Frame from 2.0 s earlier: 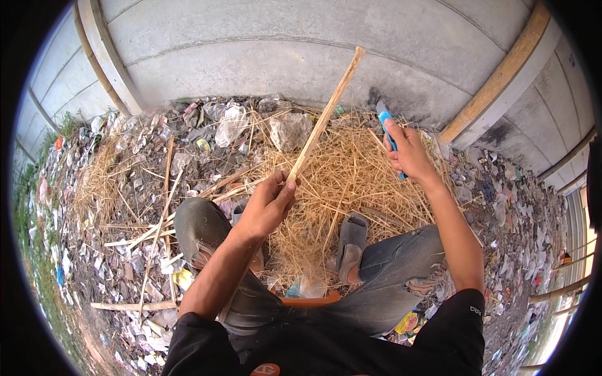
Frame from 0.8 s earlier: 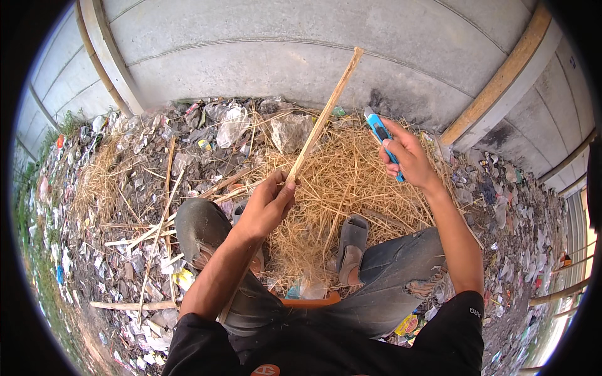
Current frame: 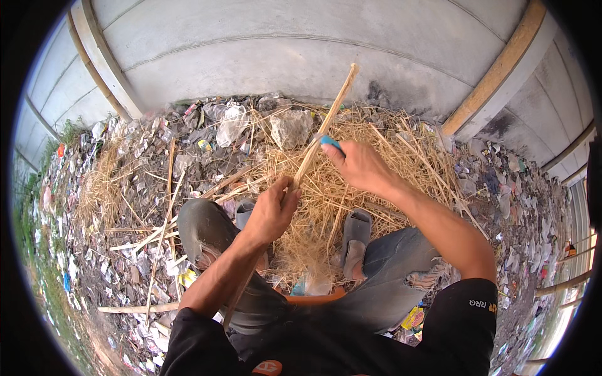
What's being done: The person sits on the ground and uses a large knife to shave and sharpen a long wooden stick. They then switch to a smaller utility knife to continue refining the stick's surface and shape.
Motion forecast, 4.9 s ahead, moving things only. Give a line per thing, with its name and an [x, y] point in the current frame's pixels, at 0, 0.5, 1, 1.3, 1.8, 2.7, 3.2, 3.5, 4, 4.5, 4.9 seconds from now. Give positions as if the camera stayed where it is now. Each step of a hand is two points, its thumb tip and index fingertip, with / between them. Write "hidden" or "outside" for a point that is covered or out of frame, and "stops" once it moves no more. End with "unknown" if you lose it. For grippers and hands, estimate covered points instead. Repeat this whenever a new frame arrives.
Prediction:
long wooden stick: [300, 177] [303, 186] [303, 187] [309, 185] [307, 204] [315, 236] [318, 248] [319, 236] [325, 220] [323, 225] [325, 218]
blue utility knife: [333, 146] [343, 161] [349, 140] [358, 136] [427, 114] [383, 145] [368, 142] [371, 154] [374, 140] [379, 137] [372, 139]
left hand: [298, 193]/[293, 189] [303, 201]/[298, 205] [300, 206]/[296, 205] [305, 200]/[303, 198] [298, 223]/[295, 225] [326, 251]/[320, 215] [308, 271]/[303, 264] [301, 268]/[303, 254] [325, 292]/[329, 260] outside/[376, 372] outside
right hand: [327, 148]/[349, 168] [333, 165]/[357, 183] [331, 153]/[354, 171] [348, 139]/[372, 157] [426, 113]/[425, 135] [366, 143]/[380, 152] [357, 153]/[372, 159] [357, 162]/[381, 173] [365, 151]/[376, 160] [368, 146]/[378, 155] [363, 150]/[373, 157]

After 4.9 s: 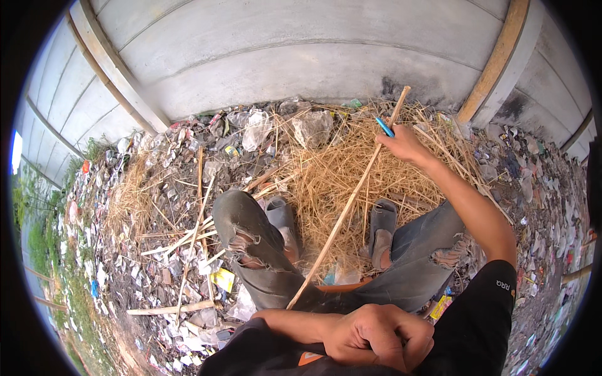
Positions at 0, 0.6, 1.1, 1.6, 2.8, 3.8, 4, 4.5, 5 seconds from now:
long wooden stick: [349, 205] [354, 182] [336, 165] [333, 168] [342, 204] [337, 186] [338, 187] [339, 200] [339, 198]
blue utility knife: [386, 128] [396, 107] [352, 172] [348, 178] [415, 109] [382, 138] [364, 163] [376, 157] [393, 135]
left hand: outside [361, 201]/[362, 183] [338, 181]/[339, 189] [335, 180]/[338, 188] [336, 223]/[333, 226] [330, 201]/[340, 211] [338, 200]/[339, 212] [335, 215]/[328, 224] [335, 216]/[329, 222]
right hand: [378, 138]/[389, 144] [380, 111]/[386, 123] [344, 175]/[367, 184] [342, 182]/[365, 187] [411, 109]/[422, 133] [372, 143]/[386, 149] [353, 169]/[371, 175] [367, 160]/[388, 174] [385, 136]/[398, 152]

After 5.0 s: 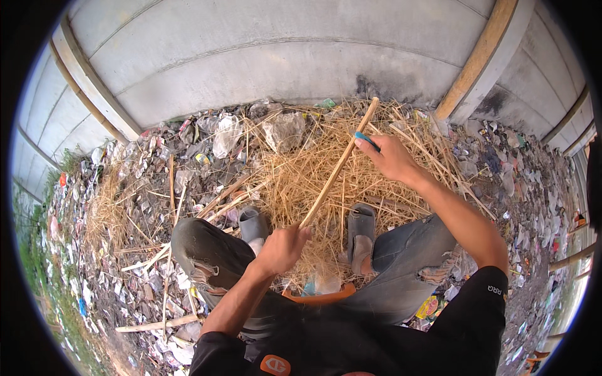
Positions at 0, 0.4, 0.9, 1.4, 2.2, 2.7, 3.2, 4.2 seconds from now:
long wooden stick: [311, 212] [308, 200] [309, 193] [304, 192] [311, 209] [307, 214] [313, 219] [342, 206]
blue utility knife: [368, 142] [325, 190] [321, 207] [322, 191] [381, 115] [381, 111] [389, 114] [402, 112]
left hand: [308, 232]/[303, 238] [311, 212]/[305, 224] [303, 211]/[305, 222] [304, 207]/[302, 214] [310, 227]/[305, 230] [302, 237]/[298, 240] [307, 238]/[301, 249] [340, 220]/[339, 229]
right hand: [359, 143]/[373, 159] [318, 198]/[336, 196] [313, 215]/[332, 210] [315, 198]/[336, 192] [372, 116]/[388, 132] [368, 115]/[388, 126] [380, 120]/[396, 120] [393, 115]/[408, 109]

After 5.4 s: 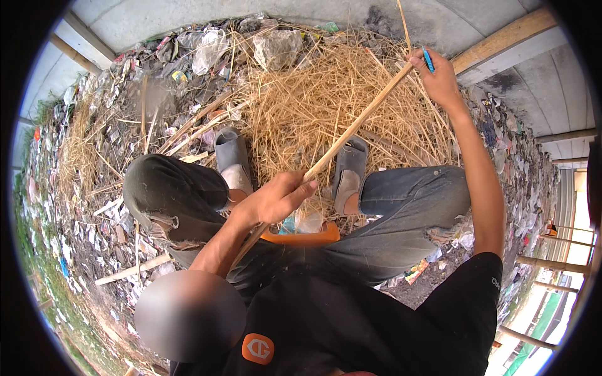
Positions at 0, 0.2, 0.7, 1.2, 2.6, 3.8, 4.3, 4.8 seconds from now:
long wooden stick: [323, 163] [326, 164] [330, 166] [316, 140] [315, 149] [295, 127] [308, 148] [313, 130]
blue utility knife: [429, 62] [437, 61] [453, 71] hidden [431, 53] [342, 81] [442, 64] [418, 39]
left hand: [316, 183]/[301, 198] [320, 185]/[305, 198] [326, 186]/[311, 196] [309, 152]/[309, 169] [308, 175]/[312, 156] [293, 151]/[291, 125] [296, 184]/[303, 159] [296, 169]/[312, 155]
right hand: [411, 59]/[412, 58] [419, 56]/[420, 61] [446, 49]/[440, 53] [425, 50]/[424, 64] [420, 50]/[426, 75] [339, 83]/[353, 93] [433, 57]/[433, 66] [407, 34]/[402, 45]

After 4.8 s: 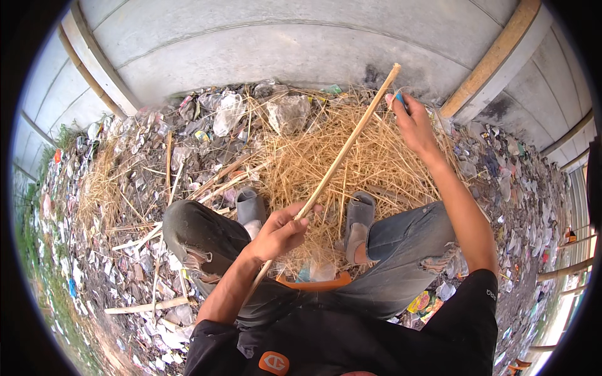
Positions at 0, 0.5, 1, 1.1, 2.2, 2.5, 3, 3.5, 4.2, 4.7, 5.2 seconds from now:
long wooden stick: [320, 189] [305, 179] [313, 179] [313, 177] [311, 196] [314, 194] [316, 199] [315, 197] [328, 203] [337, 203] [332, 200]
blue utility knife: [400, 99] [383, 132] [328, 184] [326, 183] [369, 123] [363, 137] [372, 129] [383, 133] [402, 116] [423, 123] [396, 115]
left hand: [307, 220]/[320, 209] [298, 203]/[313, 193] [309, 201]/[320, 191] [308, 201]/[318, 193] [307, 217]/[317, 213] [308, 219]/[318, 213] [308, 225]/[319, 218] [306, 223]/[319, 214] [314, 231]/[325, 223] [318, 236]/[330, 226] [330, 215]/[331, 205]
right hand: [389, 98]/[389, 106] [378, 143]/[387, 141] [320, 186]/[342, 190] [318, 188]/[340, 190] [357, 126]/[378, 135] [353, 138]/[373, 151] [361, 132]/[384, 141] [367, 136]/[376, 121] [384, 115]/[384, 121] [412, 102]/[411, 108] [378, 114]/[376, 119]

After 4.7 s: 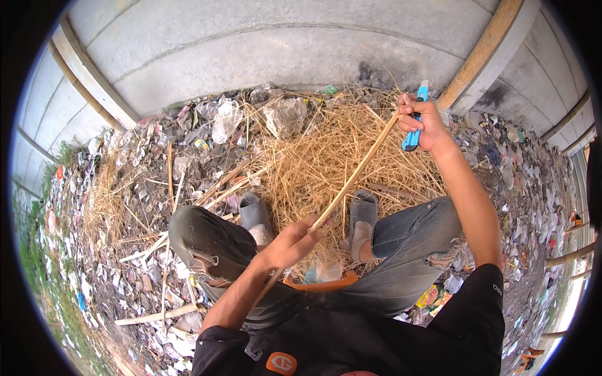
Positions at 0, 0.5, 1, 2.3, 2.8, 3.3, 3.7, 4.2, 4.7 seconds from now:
long wooden stick: [336, 202] [330, 200] [307, 196] [305, 197] [309, 206] [311, 202] [309, 206] [309, 205] [314, 206]
blue utility knife: [417, 117] [388, 110] [388, 120] [327, 177] [353, 140] [356, 128] [360, 127] [370, 121] [389, 123]
left hand: [319, 236]/[330, 225] [330, 214]/[331, 204] [310, 203]/[314, 205] [307, 202]/[308, 214] [312, 211]/[310, 222] [313, 211]/[307, 218] [310, 215]/[307, 222] [311, 215]/[307, 223] [316, 216]/[314, 223]
right hand: [404, 96]/[403, 103] [371, 111]/[369, 116] [376, 120]/[387, 133] [322, 181]/[338, 182] [343, 147]/[359, 158] [348, 130]/[366, 143] [350, 132]/[370, 138] [354, 127]/[362, 119] [366, 117]/[367, 120]

